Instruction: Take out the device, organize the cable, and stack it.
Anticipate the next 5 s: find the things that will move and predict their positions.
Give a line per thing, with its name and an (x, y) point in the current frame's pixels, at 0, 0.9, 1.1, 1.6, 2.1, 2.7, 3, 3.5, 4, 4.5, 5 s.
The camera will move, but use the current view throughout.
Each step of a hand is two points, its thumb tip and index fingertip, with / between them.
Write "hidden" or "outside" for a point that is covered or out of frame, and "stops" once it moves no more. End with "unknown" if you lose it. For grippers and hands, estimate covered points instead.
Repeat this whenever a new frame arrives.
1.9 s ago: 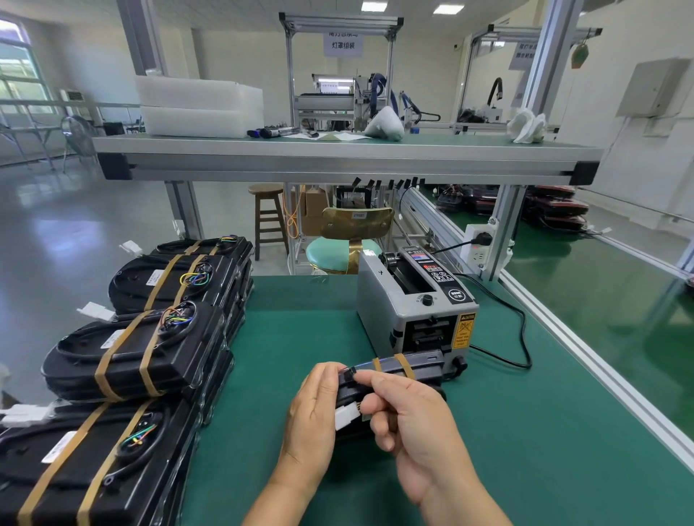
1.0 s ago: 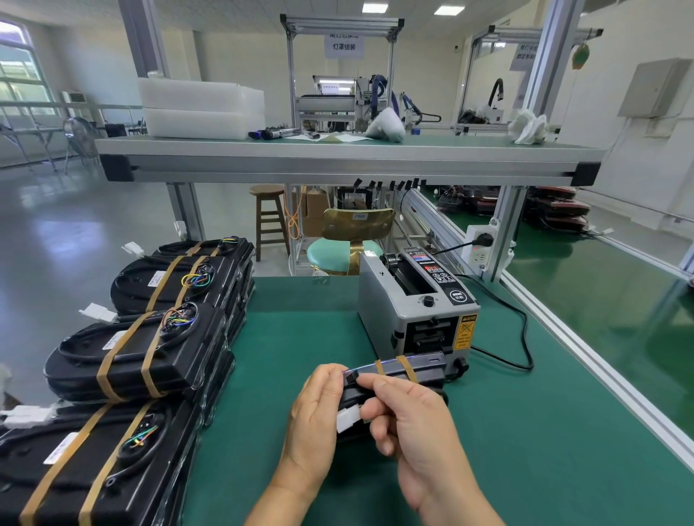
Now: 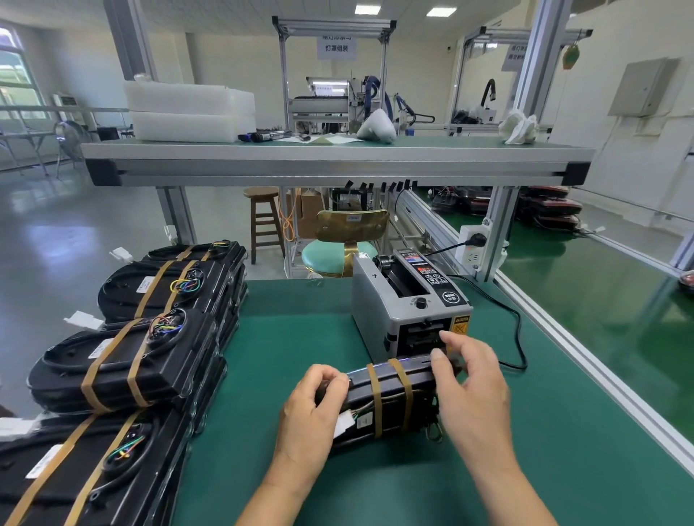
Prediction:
small piece of black tape: hidden hidden hidden hidden hidden (427, 338) (433, 335) (427, 355) (426, 358) stops
left hand: (343, 377)/(343, 392) (408, 376)/(386, 357) (407, 377)/(383, 355) (406, 382)/(384, 354) (407, 383)/(385, 355) (407, 383)/(383, 361) (417, 379)/(412, 349) (413, 378)/(410, 353) (414, 378)/(414, 347) (414, 381)/(415, 349) (416, 380)/(425, 354)
right hand: (438, 350)/(435, 332) (425, 350)/(408, 375) (449, 353)/(432, 357) (450, 353)/(445, 349) (436, 340)/(433, 341) (427, 342)/(427, 344) (435, 336)/(441, 346) (436, 357)/(435, 357) (434, 359)/(431, 361) (431, 361)/(428, 364) (431, 362)/(426, 363)

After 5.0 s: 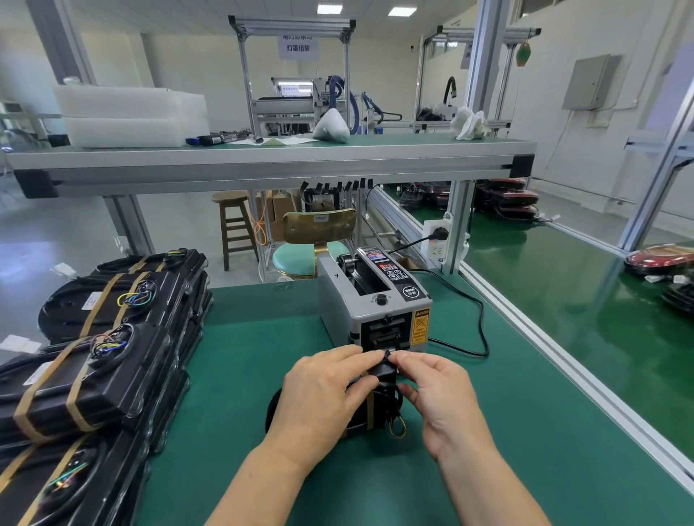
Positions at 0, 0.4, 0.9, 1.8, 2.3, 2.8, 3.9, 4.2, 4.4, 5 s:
black device with tan straps and coiled cable: (342, 396) (342, 396) (341, 395) (343, 394) (337, 395) (321, 388) (59, 390) outside outside outside
left hand: (376, 377)/(384, 349) (377, 371)/(387, 352) (373, 371)/(382, 353) (370, 374)/(365, 333) (311, 425)/(294, 392) (286, 394)/(264, 370) outside outside outside outside
right hand: (391, 357)/(385, 359) (397, 357)/(389, 358) (375, 333)/(377, 346) (358, 413)/(364, 375) (353, 407)/(363, 369) (339, 391)/(355, 383) (35, 415)/(166, 318) outside/(90, 363) outside/(71, 397) outside/(79, 396)

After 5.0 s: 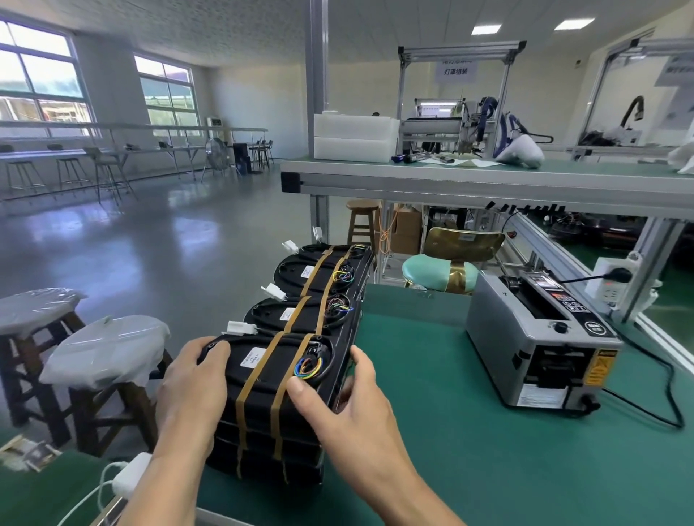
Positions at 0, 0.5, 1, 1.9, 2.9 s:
black device with tan straps and coiled cable: (274, 374) (274, 379) (278, 370) (285, 363) (280, 363)
black device with tan straps and coiled cable: (303, 316) (301, 316) (304, 299) (306, 302) (305, 296)
left hand: (215, 343)/(221, 335) (217, 345)/(225, 336) (219, 336)/(227, 328) (236, 325)/(207, 309) (226, 327)/(219, 319)
right hand: (288, 384)/(337, 334) (327, 271)/(356, 300) (332, 279)/(351, 289) (343, 274)/(363, 286) (305, 356)/(340, 313)

